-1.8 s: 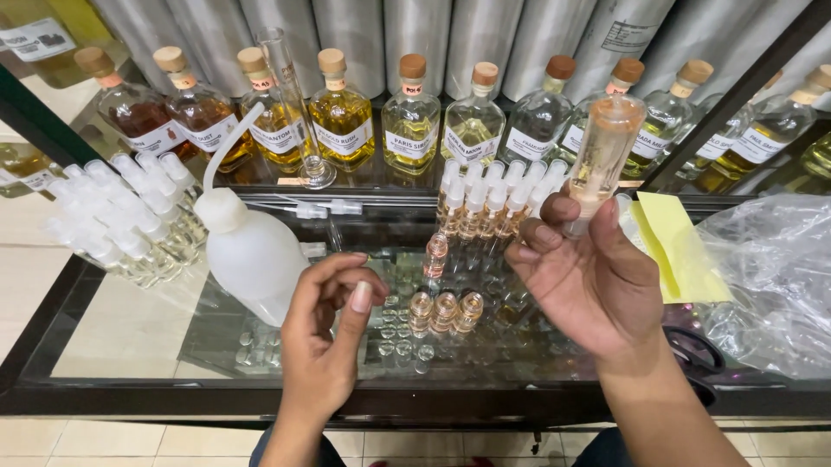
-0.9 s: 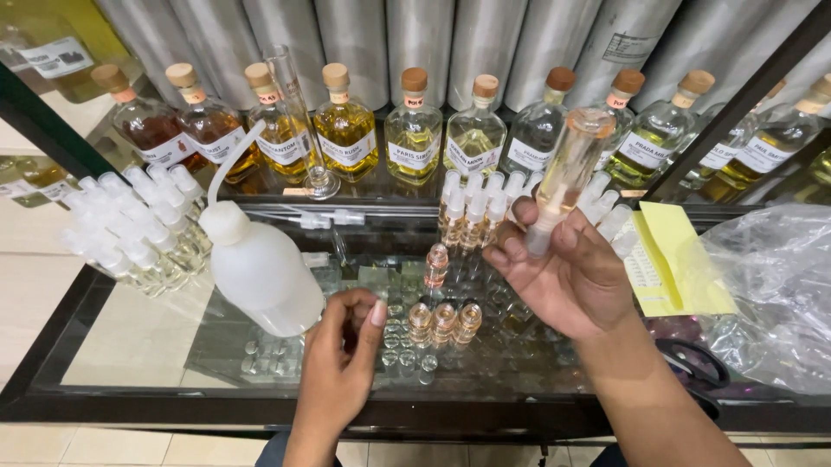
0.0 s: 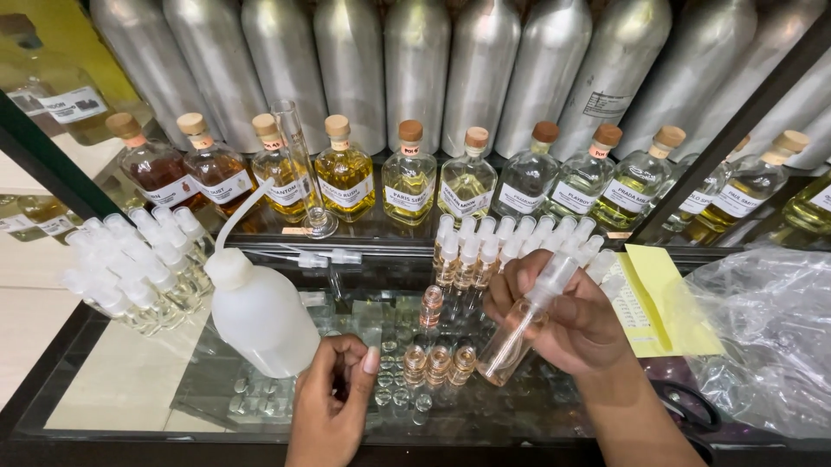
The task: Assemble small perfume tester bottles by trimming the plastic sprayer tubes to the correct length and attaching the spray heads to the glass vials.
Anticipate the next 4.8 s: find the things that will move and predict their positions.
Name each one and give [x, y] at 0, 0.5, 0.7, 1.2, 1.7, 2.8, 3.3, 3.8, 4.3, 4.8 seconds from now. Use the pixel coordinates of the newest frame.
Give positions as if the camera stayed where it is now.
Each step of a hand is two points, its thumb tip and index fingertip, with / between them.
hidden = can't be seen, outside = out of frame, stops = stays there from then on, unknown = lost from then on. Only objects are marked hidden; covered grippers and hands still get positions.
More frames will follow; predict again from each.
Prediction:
filled glass tester vial with spray cap: [526, 319] [548, 252] [547, 256] [516, 312] [537, 248] [515, 301] [550, 247] [515, 326] [552, 250] [525, 317]
left hand: [373, 357]/[371, 363] [374, 356]/[370, 356] [373, 357]/[370, 353] [374, 356]/[368, 345] [375, 355]/[371, 344] [377, 355]/[375, 350] stops
right hand: [549, 305]/[525, 291] [555, 297]/[537, 269] [546, 305]/[550, 287] [544, 310]/[525, 290] [559, 282]/[531, 264] [545, 287]/[520, 281] [554, 289]/[546, 271] [540, 303]/[510, 294] [558, 286]/[550, 278] [551, 298]/[528, 288]

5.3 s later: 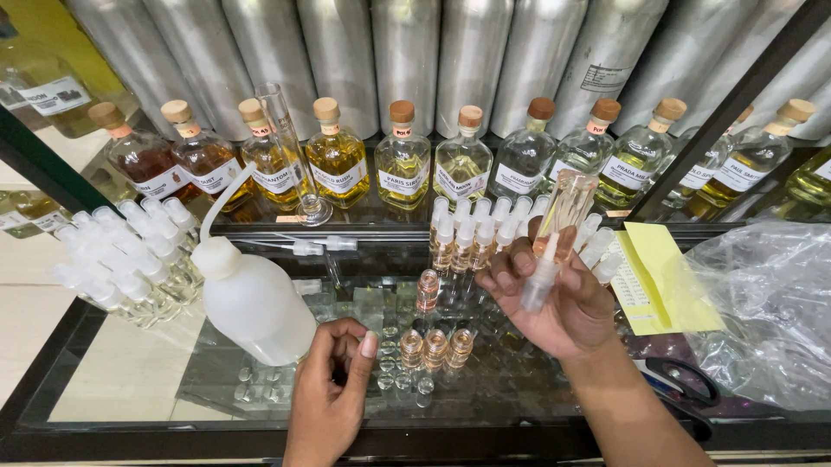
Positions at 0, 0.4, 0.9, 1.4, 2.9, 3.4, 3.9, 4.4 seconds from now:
filled glass tester vial with spray cap: [557, 237] [509, 272] [541, 233] [567, 225] [524, 272] [530, 278] stops
left hand: [371, 342]/[370, 342] [370, 343]/[371, 343] [371, 343]/[371, 343] [372, 343]/[371, 344] [372, 343]/[374, 349] [378, 343]/[371, 353] [414, 375]/[394, 340] [417, 375]/[392, 339]
right hand: [562, 281]/[566, 252] [540, 288]/[514, 264] [556, 275]/[547, 256] [568, 269]/[560, 237] [508, 260]/[510, 227] [540, 310]/[535, 294] [372, 235]/[370, 235] [354, 246]/[349, 248]

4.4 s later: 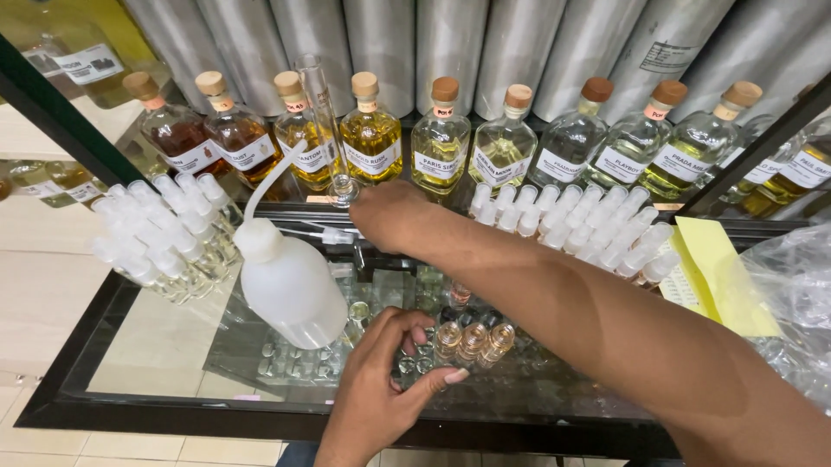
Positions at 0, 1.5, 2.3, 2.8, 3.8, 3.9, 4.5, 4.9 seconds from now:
white spray head with dip tube: hidden [628, 258] [625, 241] [636, 387] [548, 429] [557, 424] [557, 413] [565, 402]
black-handled scissors: [764, 407] [764, 407] [764, 407] [764, 407] [675, 373] [670, 369] [670, 376] [769, 416]
left hand: [458, 369]/[432, 331] [444, 351]/[443, 326] [450, 350]/[438, 323] [476, 414]/[496, 373] [559, 403]/[573, 412] [565, 409]/[577, 417] [563, 400]/[569, 418] [565, 397]/[573, 415]
right hand: [388, 231]/[383, 233] [645, 260]/[610, 237] [621, 248]/[600, 229] [656, 412]/[632, 375] [674, 399]/[681, 353] [685, 394]/[689, 355] [720, 434]/[729, 387] outside/[801, 436]

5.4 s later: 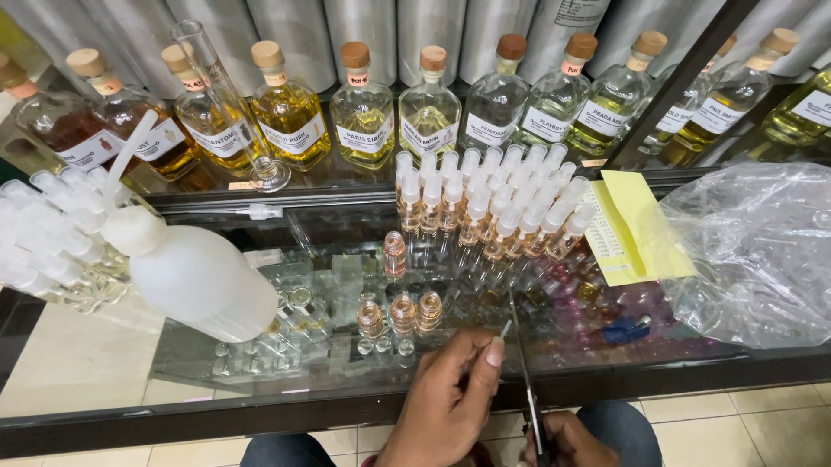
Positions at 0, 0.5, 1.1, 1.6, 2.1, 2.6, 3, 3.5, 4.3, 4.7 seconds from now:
white spray head with dip tube: [500, 344] [497, 349] hidden hidden hidden [498, 342] [499, 347] [517, 402] [549, 445] [603, 371]
black-handled scissors: [531, 396] [520, 388] [518, 387] [519, 386] [519, 385] [542, 382] [604, 354] [590, 319] [586, 313] [586, 313]
left hand: [498, 352]/[504, 362] [502, 356]/[508, 358] [504, 355]/[508, 364] [505, 354]/[508, 366] [505, 352]/[510, 361] [498, 348]/[507, 361] [499, 352]/[509, 366] [514, 393]/[529, 401] [497, 437]/[510, 466] [377, 361]/[349, 318]
right hand: [523, 459]/[527, 442] [504, 449]/[517, 452] [503, 449]/[511, 452] unknown

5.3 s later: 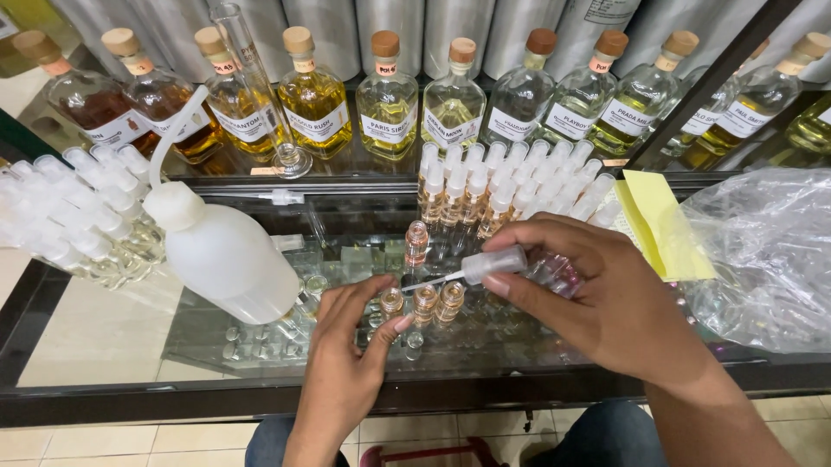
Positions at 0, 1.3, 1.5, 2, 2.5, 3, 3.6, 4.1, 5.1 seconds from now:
white spray head with dip tube: [487, 266] hidden hidden hidden [383, 289] [371, 308] [373, 300] stops
small glass vial of amber perfume: [391, 304] hidden hidden hidden [380, 305] [373, 324] [373, 317] stops
small glass vial of amber perfume: [423, 304] hidden hidden hidden hidden hidden hidden hidden [421, 215]
left hand: [404, 319]/[395, 280] [398, 320]/[402, 294] [398, 317]/[403, 298] [398, 315]/[405, 314] [394, 314]/[392, 285] [384, 331]/[381, 298] [384, 328]/[374, 296] [384, 328]/[367, 286] [386, 324]/[370, 286]
right hand: [497, 284]/[485, 253] [402, 307]/[404, 303] [405, 314]/[413, 302] [362, 314]/[387, 273] [389, 323]/[374, 289] [411, 262]/[403, 257] [401, 249]/[383, 216] [395, 251]/[379, 219] [391, 177]/[388, 182]

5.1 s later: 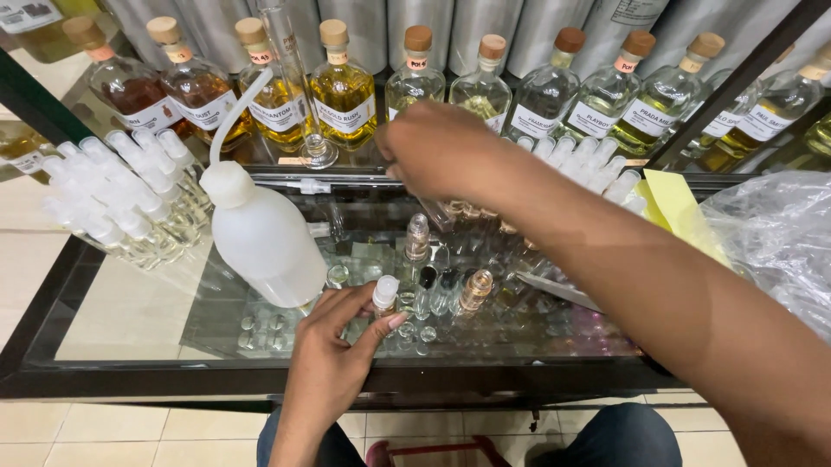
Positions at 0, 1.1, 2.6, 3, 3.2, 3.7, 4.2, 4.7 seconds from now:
small glass vial of amber perfume: [436, 211] [487, 223] stops
left hand: [398, 318]/[383, 280] [402, 321]/[387, 284] [388, 317]/[390, 308] [390, 317]/[389, 314] [388, 316]/[391, 309] [388, 317]/[388, 314] [388, 315]/[389, 302] [381, 318]/[385, 313]
right hand: [407, 172]/[403, 178] [485, 217]/[474, 201] [395, 309]/[367, 312] [400, 308]/[405, 309] [379, 313]/[397, 305] [387, 320]/[395, 303] [390, 307]/[382, 298] [387, 309]/[382, 300]

